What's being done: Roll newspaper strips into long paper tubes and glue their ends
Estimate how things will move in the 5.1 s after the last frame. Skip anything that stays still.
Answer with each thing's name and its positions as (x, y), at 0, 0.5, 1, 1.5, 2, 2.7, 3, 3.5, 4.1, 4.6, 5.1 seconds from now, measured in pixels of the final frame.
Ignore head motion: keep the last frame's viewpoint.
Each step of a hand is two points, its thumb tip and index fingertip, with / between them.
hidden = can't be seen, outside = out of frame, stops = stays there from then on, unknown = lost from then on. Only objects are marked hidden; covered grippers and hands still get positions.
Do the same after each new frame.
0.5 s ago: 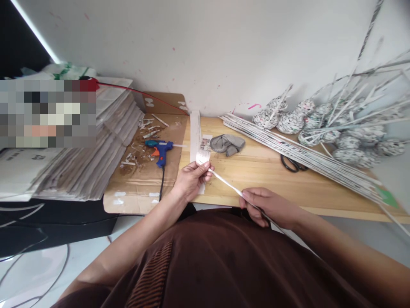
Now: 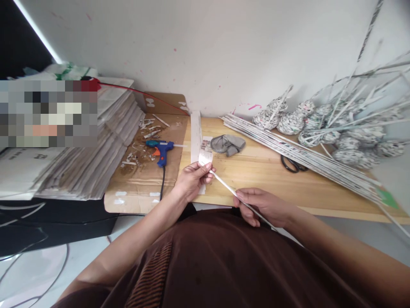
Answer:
long newspaper tube with a loose strip end: (236, 194) (227, 187) (225, 182) (221, 179) (220, 181) (220, 179) (221, 180) (227, 189) (225, 182) stops
left hand: (212, 165)/(211, 167) (213, 166)/(212, 169) (214, 166)/(211, 168) (214, 165)/(211, 169) (213, 167)/(211, 170) (216, 169)/(214, 170) (217, 169)/(215, 171) (219, 170)/(218, 173) (220, 169)/(219, 171) (220, 169)/(218, 172) (220, 173)/(219, 172)
right hand: (236, 191)/(234, 205) (229, 189)/(228, 199) (222, 186)/(228, 191) (221, 183)/(225, 190) (221, 181)/(220, 193) (219, 181)/(223, 189) (220, 180)/(220, 190) (221, 181)/(222, 194) (222, 184)/(223, 192) (219, 186)/(222, 190) (221, 188)/(223, 191)

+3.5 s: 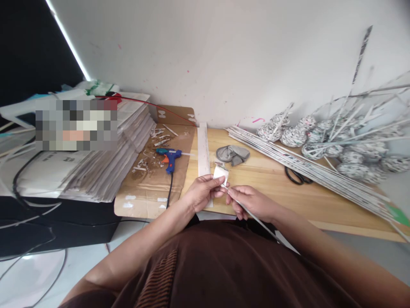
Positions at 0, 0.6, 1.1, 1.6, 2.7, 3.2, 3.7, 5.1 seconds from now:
left hand: (225, 178)/(224, 181) (227, 178)/(225, 179) (226, 177)/(224, 180) (227, 181)/(226, 181) (229, 185)/(227, 185) (228, 184)/(225, 185) (230, 186)/(229, 185) (229, 183)/(227, 183)
right hand: (227, 189)/(228, 202) (228, 192)/(229, 201) (225, 194)/(228, 198) (228, 196)/(228, 199) stops

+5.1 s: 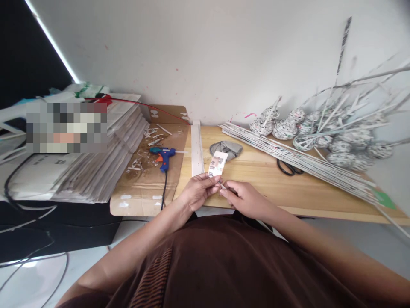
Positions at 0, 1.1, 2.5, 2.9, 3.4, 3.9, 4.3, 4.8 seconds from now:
left hand: (220, 178)/(219, 177) (218, 174)/(217, 176) (217, 175)/(216, 178) (217, 175)/(216, 177) (217, 174)/(216, 176) (217, 173)/(216, 176) (213, 173)/(212, 174) (211, 173)/(212, 171)

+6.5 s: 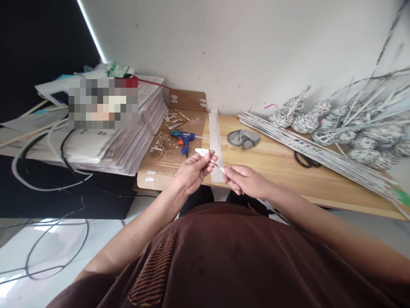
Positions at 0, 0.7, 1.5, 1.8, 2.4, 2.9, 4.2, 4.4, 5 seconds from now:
long newspaper tube with a loose strip end: (225, 173) (228, 181) (230, 176) (231, 178) (233, 178) (221, 170) (230, 165) (224, 155) (227, 166)
left hand: (210, 156)/(212, 153) (206, 157)/(208, 154) (206, 154)/(206, 154) (205, 151)/(206, 153) (207, 147)/(211, 151) (196, 146)/(201, 150) (187, 111)/(202, 126) (195, 116)/(204, 125) (192, 120)/(203, 129)
right hand: (225, 169)/(227, 182) (222, 173)/(224, 186) (233, 181)/(234, 187) (233, 179)/(231, 189) (225, 168)/(220, 179) (219, 169)/(217, 178) (223, 154)/(219, 171) (221, 155)/(220, 163) (220, 156)/(220, 172)

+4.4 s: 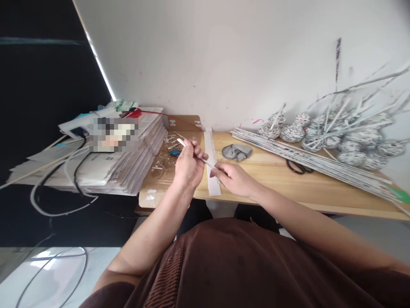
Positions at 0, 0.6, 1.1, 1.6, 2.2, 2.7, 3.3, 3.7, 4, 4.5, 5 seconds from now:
long newspaper tube with a loose strip end: (215, 169) (219, 178) (213, 174) (213, 170) (221, 178) (225, 184) (227, 187) (228, 193) (230, 191) (236, 192) (233, 194)
left hand: (187, 137)/(195, 144) (185, 141)/(195, 148) (182, 140)/(194, 148) (186, 142)/(196, 147) (174, 148)/(185, 155) (182, 152)/(190, 156) (182, 155)/(190, 159) (181, 154)/(189, 157) (177, 153)/(185, 157) (171, 154)/(180, 157) (177, 158)/(183, 160)
right hand: (212, 169)/(214, 176) (212, 170)/(214, 184) (209, 170)/(211, 180) (207, 166)/(209, 177) (224, 182)/(225, 187) (226, 185)/(224, 193) (227, 189)/(227, 196) (229, 191)/(229, 201) (231, 198)/(233, 201) (253, 200)/(250, 207) (243, 200)/(244, 206)

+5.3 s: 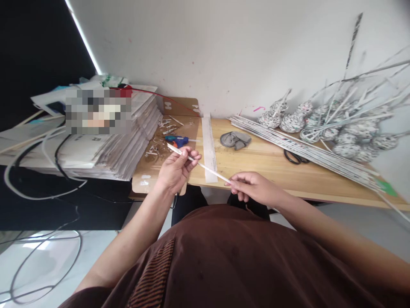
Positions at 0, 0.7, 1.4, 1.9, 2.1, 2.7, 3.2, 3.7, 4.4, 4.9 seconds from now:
long newspaper tube with a loose strip end: (227, 180) (213, 173) (214, 175) (218, 176) (221, 179) (212, 172) (210, 175) (215, 179) (226, 181) (224, 181)
left hand: (188, 151)/(190, 151) (202, 161)/(205, 159) (194, 157)/(199, 159) (187, 153)/(194, 155) (185, 153)/(193, 155) (189, 156)/(196, 158) (190, 157)/(197, 160) (187, 157)/(195, 159) (173, 151)/(181, 154) (180, 154)/(188, 158)
right hand: (229, 183)/(229, 189) (209, 172)/(211, 176) (214, 178)/(216, 179) (220, 180)/(220, 184) (219, 175)/(217, 187) (213, 176)/(216, 182) (207, 175)/(208, 184) (215, 179)/(216, 188) (232, 180)/(229, 194) (224, 185)/(227, 191)

